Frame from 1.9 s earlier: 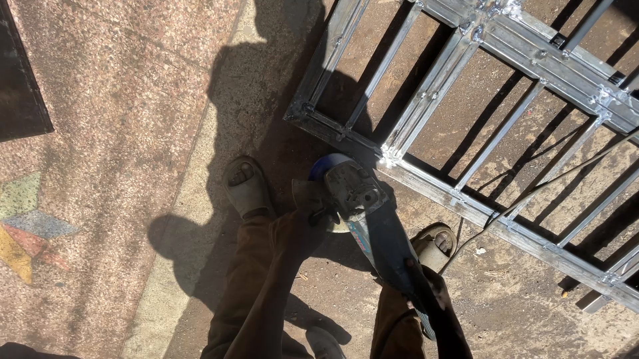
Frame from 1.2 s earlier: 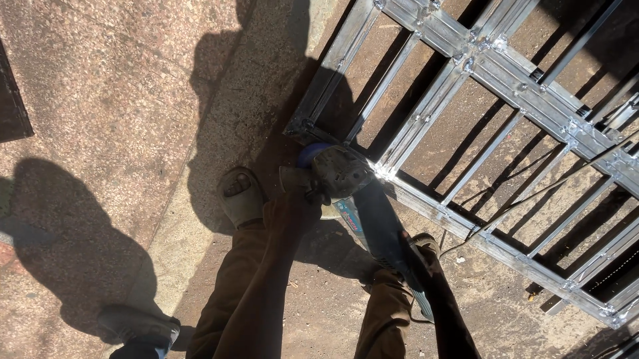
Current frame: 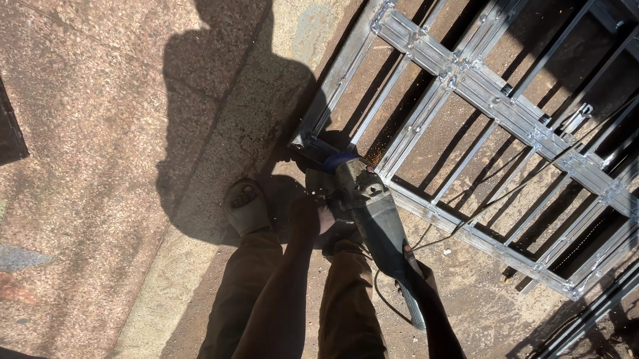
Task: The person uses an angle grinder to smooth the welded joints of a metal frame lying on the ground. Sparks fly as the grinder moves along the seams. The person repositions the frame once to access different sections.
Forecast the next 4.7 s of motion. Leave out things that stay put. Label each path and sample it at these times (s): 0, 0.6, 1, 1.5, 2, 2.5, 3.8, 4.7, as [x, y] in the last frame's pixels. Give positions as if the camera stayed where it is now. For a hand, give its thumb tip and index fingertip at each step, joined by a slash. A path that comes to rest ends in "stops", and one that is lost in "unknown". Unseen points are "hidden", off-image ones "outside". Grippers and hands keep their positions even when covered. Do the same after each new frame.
corded angle grinder: [373, 213] [429, 236] [453, 205] [466, 176] [474, 169] [453, 184] [434, 226] [317, 197]
left hand: [323, 210]/[320, 216] [390, 229]/[378, 231] [407, 192]/[390, 192] [420, 176]/[406, 179] [433, 175]/[427, 174] [415, 171]/[398, 173] [391, 222]/[378, 228] [281, 189]/[270, 189]
right hand: [406, 245]/[396, 275] [465, 259]/[456, 282] [495, 232]/[492, 256] [514, 206]/[514, 233] [526, 195]/[522, 208] [490, 215]/[475, 239] [486, 250]/[483, 280] [346, 231]/[339, 252]

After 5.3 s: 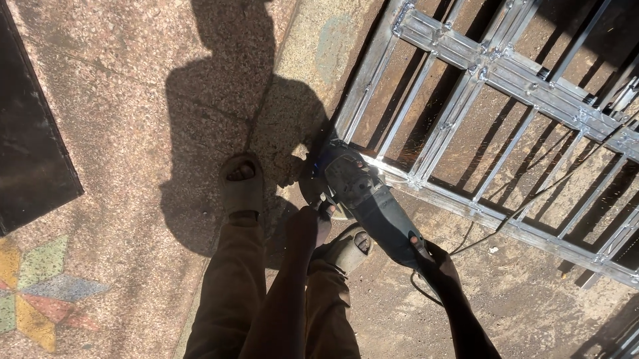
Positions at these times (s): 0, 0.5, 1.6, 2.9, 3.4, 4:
corded angle grinder: [369, 201] [372, 207] [377, 198] [371, 205] [376, 208] [372, 215]
left hand: [331, 205]/[322, 202] [325, 212]/[320, 205] [324, 207]/[324, 208] [327, 206]/[318, 207] [333, 214]/[324, 214] [329, 218]/[319, 216]
right hand: [413, 235]/[409, 258] [412, 233]/[415, 242] [417, 221]/[422, 243] [407, 230]/[405, 242] [423, 234]/[424, 247] [406, 237]/[405, 241]

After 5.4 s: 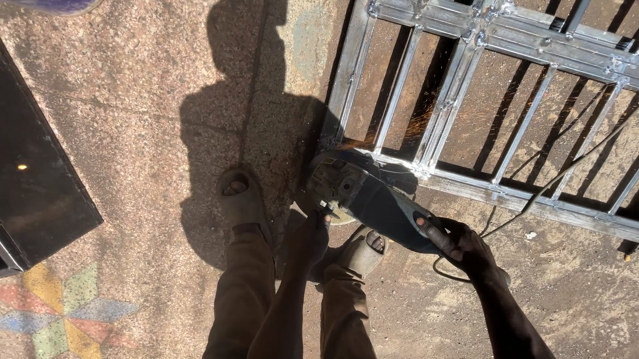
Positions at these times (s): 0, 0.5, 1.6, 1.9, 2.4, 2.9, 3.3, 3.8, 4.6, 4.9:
corded angle grinder: [375, 203] [376, 203] [366, 203] [371, 202] [374, 203] [383, 195] [384, 198] [382, 198] [383, 200] [384, 187]
left hand: [328, 215]/[323, 219] [326, 221]/[322, 212] [321, 216]/[312, 220] [325, 212]/[316, 209] [329, 213]/[317, 209] [334, 202]/[326, 196] [336, 207]/[330, 204] [328, 205]/[323, 199] [335, 210]/[331, 210] [338, 204]/[331, 196]
right hand: [423, 223]/[423, 222] [429, 231]/[428, 218] [415, 227]/[418, 234] [422, 224]/[422, 230] [420, 225]/[423, 242] [426, 213]/[431, 232] [430, 219]/[435, 233] [430, 225]/[431, 249] [429, 220]/[437, 229] [426, 203]/[444, 206]

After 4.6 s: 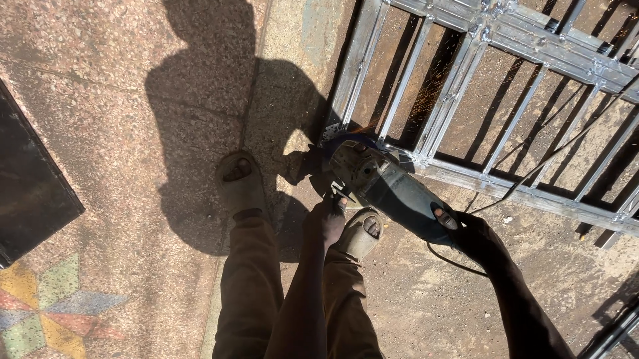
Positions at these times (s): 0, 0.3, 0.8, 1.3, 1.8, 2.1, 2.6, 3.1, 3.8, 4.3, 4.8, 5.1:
corded angle grinder: [391, 190] [395, 178] [405, 159] [401, 156] [373, 198] [378, 196] [396, 190] [415, 110] [429, 99] [439, 77] [455, 32] [466, 11]
left hand: [343, 200]/[336, 198] [348, 194]/[338, 185] [354, 178]/[355, 185] [349, 176]/[354, 180] [327, 202]/[321, 201] [330, 194]/[321, 192] [345, 196]/[335, 196] [350, 121]/[342, 120] [366, 98]/[352, 117] [375, 83]/[359, 100] [376, 57]/[372, 66] [389, 35]/[385, 43]
right hand: [440, 210]/[442, 218] [442, 196]/[451, 197] [455, 172]/[467, 167] [446, 159]/[470, 160] [419, 220]/[417, 226] [411, 224]/[411, 226] [453, 222]/[446, 223] [480, 133]/[471, 157] [499, 97]/[486, 116] [510, 75]/[499, 99] [526, 24]/[515, 60] [534, 13]/[524, 47]

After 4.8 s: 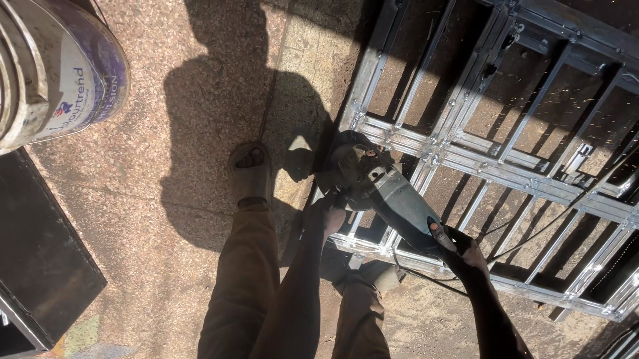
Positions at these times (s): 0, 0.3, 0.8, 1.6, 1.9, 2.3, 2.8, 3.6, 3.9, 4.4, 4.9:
corded angle grinder: [394, 197] [401, 186] [400, 176] [389, 176] [388, 173] [386, 168] [391, 161] [390, 179] [393, 186] [394, 187] [385, 188]
left hand: [339, 201]/[339, 199] [346, 193]/[346, 190] [353, 171]/[344, 175] [343, 180]/[343, 175] [340, 167]/[332, 171] [340, 160]/[329, 165] [341, 155]/[333, 156] [344, 170]/[334, 175] [348, 182]/[339, 191] [338, 190]/[337, 185] [340, 185]/[331, 186]
right hand: [431, 223]/[433, 232] [440, 211]/[442, 218] [434, 205]/[436, 209] [424, 204]/[422, 227] [421, 197]/[419, 220] [418, 200]/[417, 215] [422, 187]/[418, 208] [421, 208]/[420, 227] [433, 216]/[433, 236] [427, 220]/[425, 226] [424, 216]/[418, 228]

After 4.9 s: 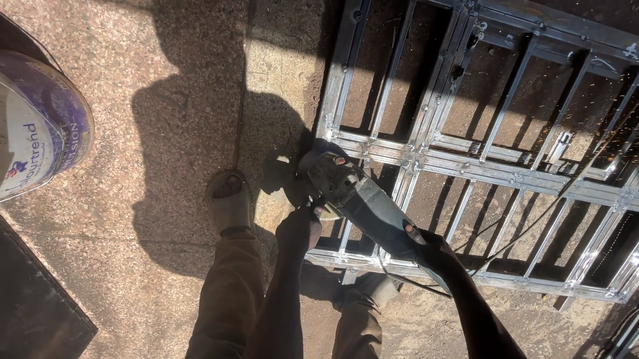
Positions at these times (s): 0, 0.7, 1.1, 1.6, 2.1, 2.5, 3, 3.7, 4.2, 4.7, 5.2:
corded angle grinder: [364, 204] [367, 205] [362, 216] [359, 215] [375, 204] [392, 183] [389, 181] [384, 188] [389, 182] [391, 178] [398, 167]
left hand: [318, 206]/[310, 207] [323, 208]/[321, 202] [313, 214]/[305, 205] [313, 214]/[304, 209] [321, 211]/[326, 203] [339, 195]/[345, 202] [340, 201]/[350, 207] [331, 202]/[326, 205] [337, 191]/[336, 204] [340, 188]/[338, 198] [349, 189]/[348, 189]
right hand: [406, 229]/[403, 241] [391, 238]/[394, 240] [388, 245]/[386, 252] [388, 252]/[382, 248] [414, 231]/[411, 234] [435, 193]/[442, 198] [434, 187]/[447, 180] [434, 199]/[440, 204] [439, 196]/[449, 210] [439, 197]/[456, 210] [449, 182]/[467, 179]

